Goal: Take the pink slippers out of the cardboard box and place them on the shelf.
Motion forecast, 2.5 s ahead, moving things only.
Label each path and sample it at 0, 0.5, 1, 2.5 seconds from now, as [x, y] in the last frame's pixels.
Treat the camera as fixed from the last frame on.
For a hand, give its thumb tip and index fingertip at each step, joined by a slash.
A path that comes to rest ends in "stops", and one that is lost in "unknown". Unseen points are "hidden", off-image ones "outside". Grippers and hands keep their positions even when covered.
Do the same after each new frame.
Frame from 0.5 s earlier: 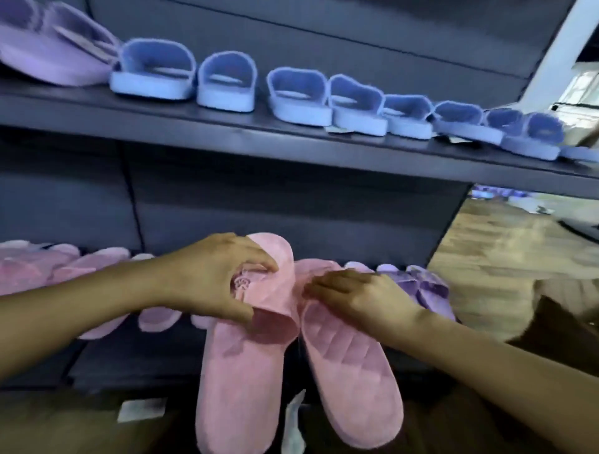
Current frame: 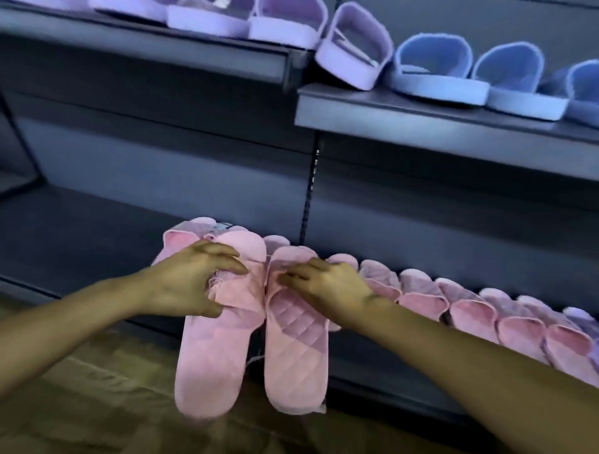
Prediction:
pink quilted slipper: [221, 323] [177, 263] [115, 237] [112, 238]
pink quilted slipper: [296, 331] [237, 274] [173, 239] [134, 241]
left hand: [226, 310]/[261, 261] [178, 249]/[201, 224] [107, 220]/[138, 200] [117, 217]/[129, 207]
right hand: [296, 285]/[283, 286] [236, 233]/[225, 232] [173, 205]/[158, 203] [149, 241]/[149, 218]

